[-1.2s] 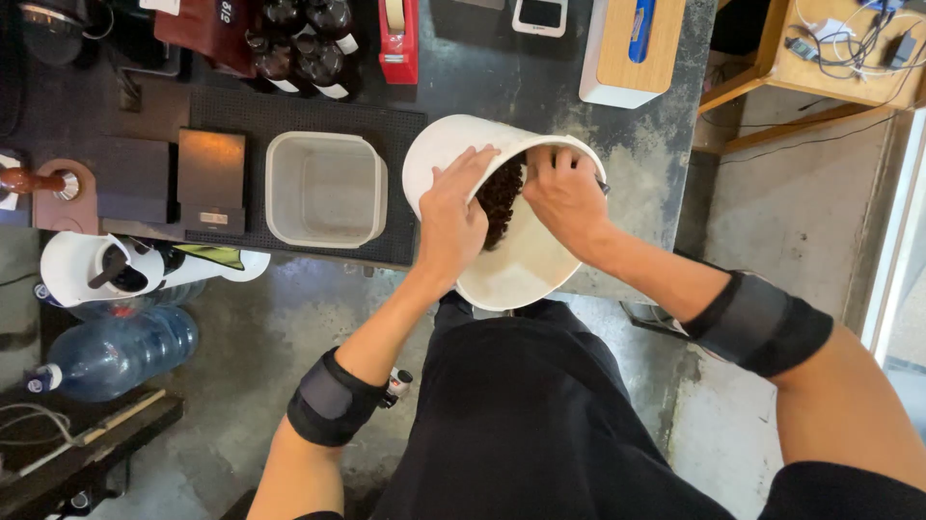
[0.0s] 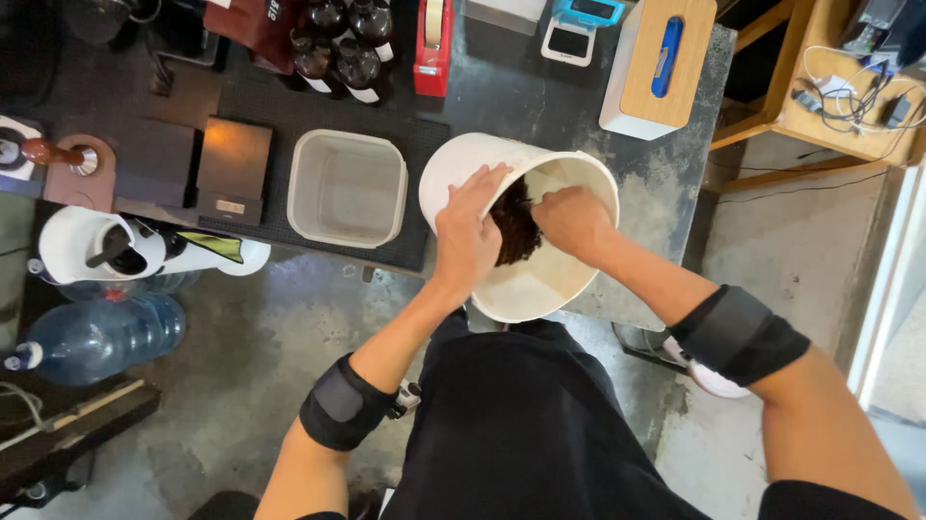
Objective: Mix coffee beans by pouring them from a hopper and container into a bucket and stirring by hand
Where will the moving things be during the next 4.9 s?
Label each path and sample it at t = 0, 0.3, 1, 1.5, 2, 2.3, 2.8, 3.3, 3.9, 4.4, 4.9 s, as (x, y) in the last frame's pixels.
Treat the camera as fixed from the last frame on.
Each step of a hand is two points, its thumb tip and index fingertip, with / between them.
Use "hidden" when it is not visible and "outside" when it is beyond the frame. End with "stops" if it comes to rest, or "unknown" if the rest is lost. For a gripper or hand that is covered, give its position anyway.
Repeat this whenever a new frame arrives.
black plastic scoop: (528, 227) (510, 229) (512, 219) (514, 212) (511, 219) (510, 223) (506, 241) (503, 259) (504, 251) (505, 245) hidden
left hand: (482, 221)/(509, 171) (479, 220)/(506, 170) (476, 212)/(503, 162) (463, 209)/(485, 161) (478, 220)/(505, 169) (481, 219)/(509, 172) (488, 221)/(518, 175) (471, 216)/(496, 164) (473, 223)/(502, 176) (473, 225)/(503, 178) (469, 231)/(494, 183)
right hand: (551, 231)/(555, 226) (504, 242)/(506, 228) (548, 225)/(551, 226) (516, 221)/(511, 197) (547, 237)/(548, 235) (502, 232)/(502, 227) (562, 217)/(562, 213) (491, 248)/(496, 249) (536, 255)/(540, 251) (506, 253)/(520, 260) (526, 229)/(526, 218)

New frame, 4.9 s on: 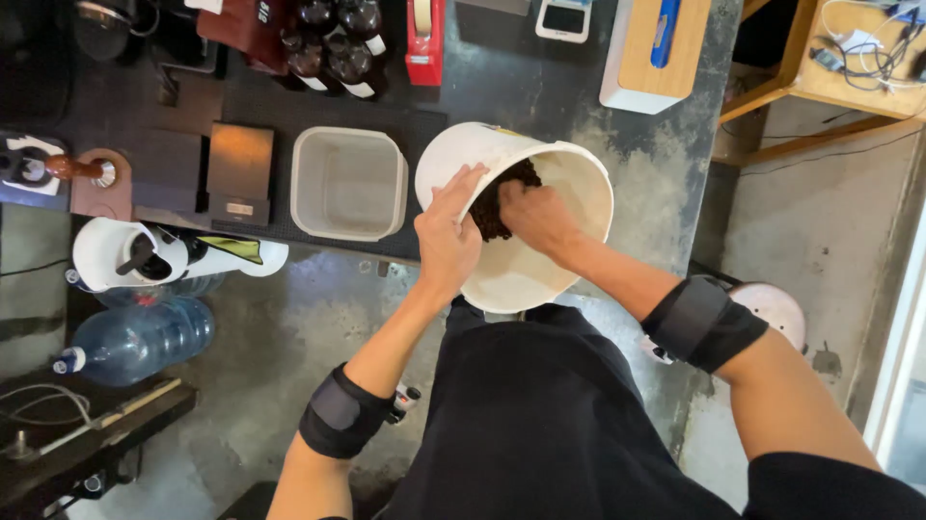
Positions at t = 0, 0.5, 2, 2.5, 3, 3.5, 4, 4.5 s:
white plastic bucket with coffee beans: (515, 217) (512, 214) (523, 192) (533, 193) (544, 192) (577, 171) (577, 174) (570, 179)
black plastic scoop: hidden hidden (611, 125) (636, 143) (634, 211) (608, 234) (587, 170) (561, 198)
left hand: (460, 219)/(480, 168) (464, 224)/(482, 174) (445, 195)/(449, 152) (457, 206)/(452, 170) (464, 221)/(466, 173) (494, 227)/(496, 159) (491, 227)/(494, 158) (482, 231)/(482, 163)
right hand: (522, 213)/(522, 201) (553, 204)/(554, 202) (611, 187)/(632, 167) (629, 201)/(640, 185) (624, 216)/(627, 196) (652, 261)/(665, 228) (600, 207)/(599, 204) (555, 175)/(531, 199)

